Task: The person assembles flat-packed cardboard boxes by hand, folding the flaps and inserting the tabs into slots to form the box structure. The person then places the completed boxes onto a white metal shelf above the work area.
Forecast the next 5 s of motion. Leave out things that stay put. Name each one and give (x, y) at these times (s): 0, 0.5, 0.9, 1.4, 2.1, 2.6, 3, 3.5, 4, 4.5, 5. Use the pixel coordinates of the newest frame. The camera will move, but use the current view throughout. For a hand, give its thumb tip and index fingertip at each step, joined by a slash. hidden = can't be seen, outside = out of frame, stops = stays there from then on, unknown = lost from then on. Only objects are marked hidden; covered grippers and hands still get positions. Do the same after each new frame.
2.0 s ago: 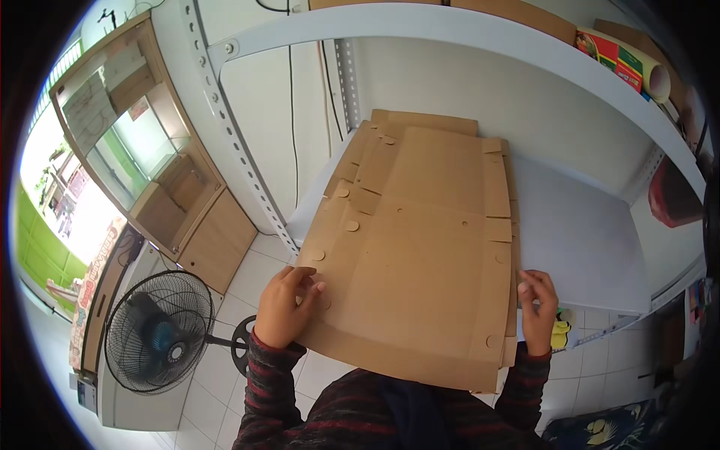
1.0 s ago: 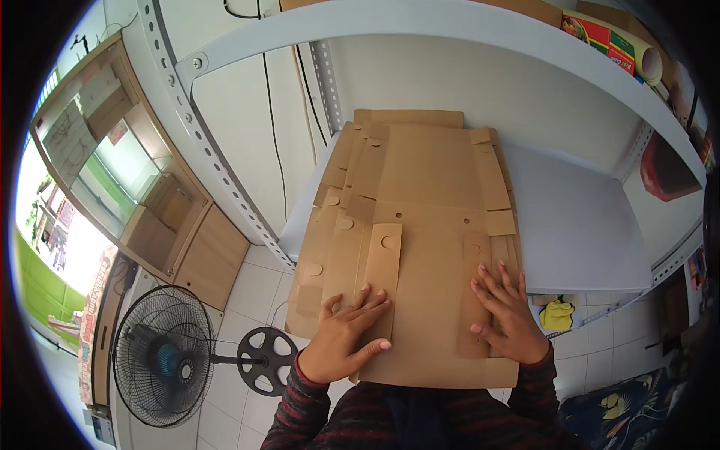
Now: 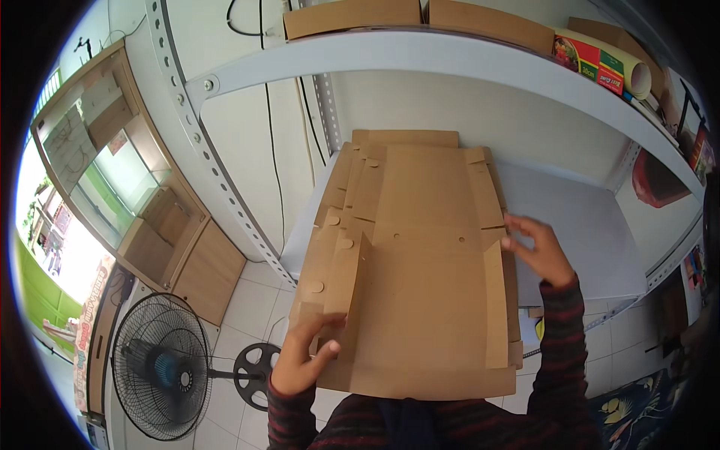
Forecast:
brown cardboard pizza box: (428, 255) (427, 254) (466, 234) (459, 221) (451, 205) (451, 204) (452, 206) (457, 200) (452, 196) (458, 196) (458, 199)
left hand: (348, 345)/(341, 317) (351, 379)/(338, 367) (310, 294)/(295, 273) (340, 239)/(333, 212) (365, 272)/(376, 234) (322, 273)/(337, 261) (338, 256)/(329, 252) (365, 256)/(361, 250) (357, 257)/(361, 244) (360, 239)/(359, 230) (352, 233)/(343, 225)
right hand: (504, 242)/(506, 217) (486, 190)/(489, 182) (569, 190)/(571, 187) (533, 264)/(548, 243) (517, 271)/(522, 242) (416, 284)/(405, 254) (407, 273)/(410, 271) (414, 273)/(412, 269) (417, 265)/(412, 259) (416, 259)/(408, 252) (414, 248)/(414, 246)

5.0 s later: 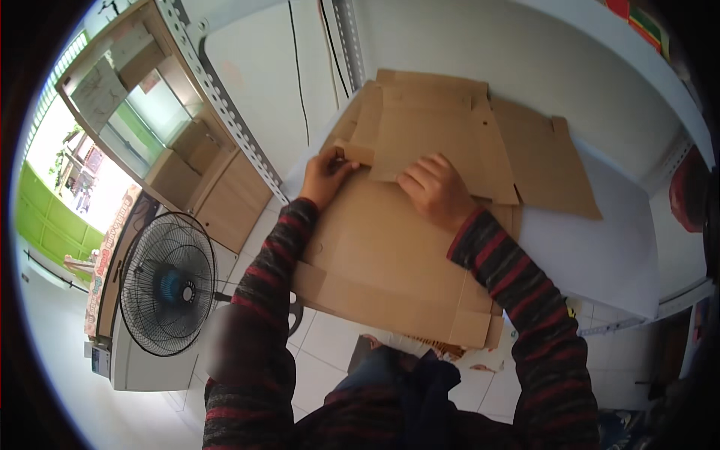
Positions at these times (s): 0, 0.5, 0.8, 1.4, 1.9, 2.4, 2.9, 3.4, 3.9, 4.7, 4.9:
left hand: (355, 166)/(349, 158) (361, 164)/(358, 161) (363, 169)/(360, 166) (355, 174)/(354, 169) (352, 172)/(351, 169) (350, 175)/(350, 172) (352, 179)/(351, 176) (357, 177)/(355, 174) (350, 177)/(348, 176) stops
right hand: (410, 187)/(410, 185) (411, 182)/(407, 173) (417, 185)/(416, 178) (404, 196)/(410, 196) (401, 194)/(409, 195) (408, 199)/(412, 198) stops

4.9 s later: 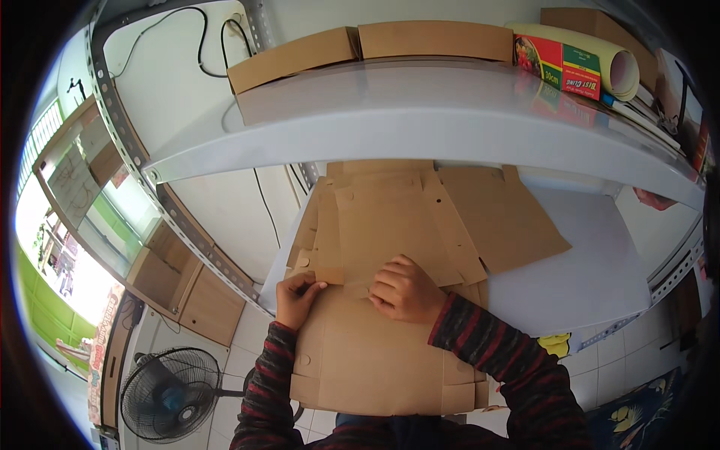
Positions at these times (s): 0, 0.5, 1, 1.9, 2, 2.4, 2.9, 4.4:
brown cardboard pizza box: (425, 229) (426, 230) (420, 233) (430, 221) (431, 221) (433, 220) (440, 230) (457, 234)
left hand: (323, 284)/(319, 282) (322, 289)/(317, 284) (343, 291)/(338, 283) (349, 267)/(345, 267) (348, 266)/(342, 267) (348, 267)/(345, 265) (369, 278)/(360, 276) (391, 296)/(393, 289)
right hand: (374, 299)/(381, 295) (372, 302)/(379, 301) (372, 302)/(375, 303) (382, 291)/(384, 291) (381, 291)/(382, 292) (384, 290)/(385, 289) (387, 293)/(392, 294) (416, 294)/(426, 302)

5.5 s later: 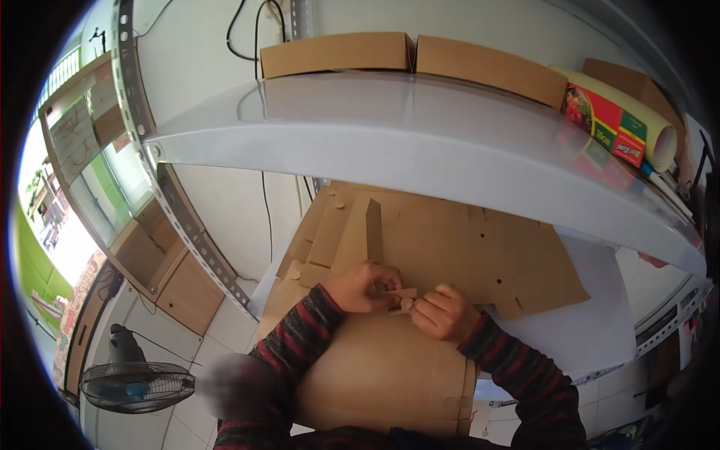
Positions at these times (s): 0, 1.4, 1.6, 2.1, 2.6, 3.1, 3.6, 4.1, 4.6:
brown cardboard pizza box: (468, 258) (460, 259) (459, 259) (460, 257) (458, 259) (458, 280) (460, 277) (459, 284) (454, 266)
left hand: (396, 300)/(396, 292) (396, 309)/(400, 296) (396, 306)/(399, 297) (395, 298)/(396, 295) (386, 295)/(385, 290) (377, 294)/(372, 286) (375, 294)/(370, 285) (374, 296)/(370, 288) (380, 294)/(375, 286)
right hand: (416, 309)/(421, 313) (410, 304)/(414, 287) (410, 304)/(422, 298) (415, 297)/(420, 296) (405, 297)/(408, 283) (400, 302)/(394, 281) (391, 304)/(385, 288) (390, 312)/(383, 295) (393, 318)/(388, 294)

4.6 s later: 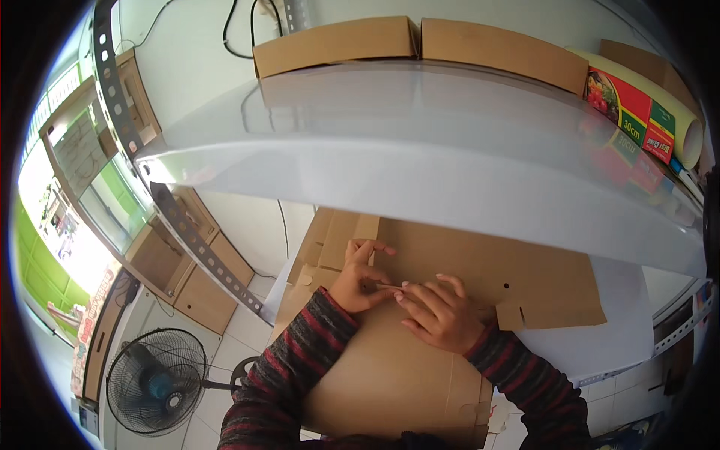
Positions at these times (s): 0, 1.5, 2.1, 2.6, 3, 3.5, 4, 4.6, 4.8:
brown cardboard pizza box: (472, 264) (460, 273) (459, 275) (442, 266) (441, 265) (440, 263) (438, 267) stops
left hand: (395, 294)/(390, 286) (355, 324)/(350, 307) (440, 328)/(444, 319) (450, 302)/(443, 287) (451, 304)/(465, 297) (439, 300)/(442, 297) (434, 309)/(438, 304) (433, 316)/(439, 307) (434, 319)/(438, 310)
right hand: (409, 320)/(403, 296) (480, 341)/(486, 324) (492, 320)/(497, 317) (470, 307)/(477, 293) (460, 325)/(457, 319) (452, 327)/(448, 318) (454, 327)/(450, 327) stops

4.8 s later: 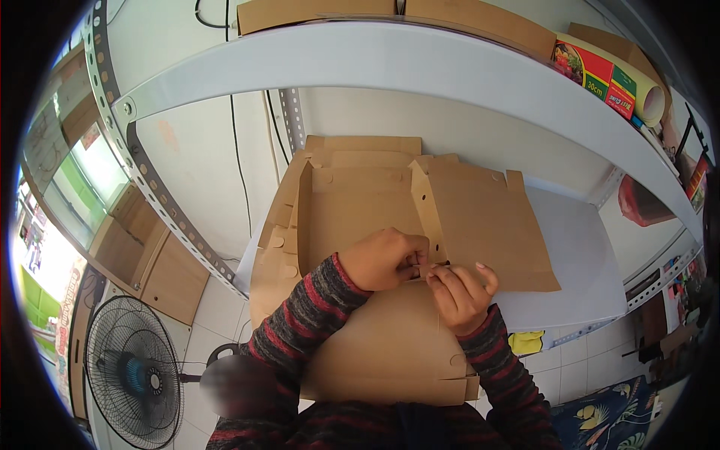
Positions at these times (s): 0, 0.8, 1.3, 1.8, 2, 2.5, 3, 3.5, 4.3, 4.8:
brown cardboard pizza box: (416, 223) (414, 221) (413, 221) (422, 225) (423, 228) (422, 224) (426, 251) (404, 251) (402, 249) (397, 257)
left hand: (414, 273)/(418, 264) (416, 271)/(420, 263) (416, 265)/(420, 258) (412, 265)/(415, 256) (341, 247)/(358, 231) (286, 242)/(303, 199) (314, 312)/(309, 306) (432, 386)/(439, 365) (309, 202)/(310, 204) (321, 206)/(319, 196)
right hand: (437, 278)/(434, 280) (443, 270)/(440, 266) (445, 276)/(440, 264) (442, 287)/(453, 256) (477, 290)/(503, 259) (504, 282)/(501, 258) (529, 267)/(529, 241) (493, 197)/(496, 167) (526, 212)/(527, 204) (424, 379)/(435, 348)

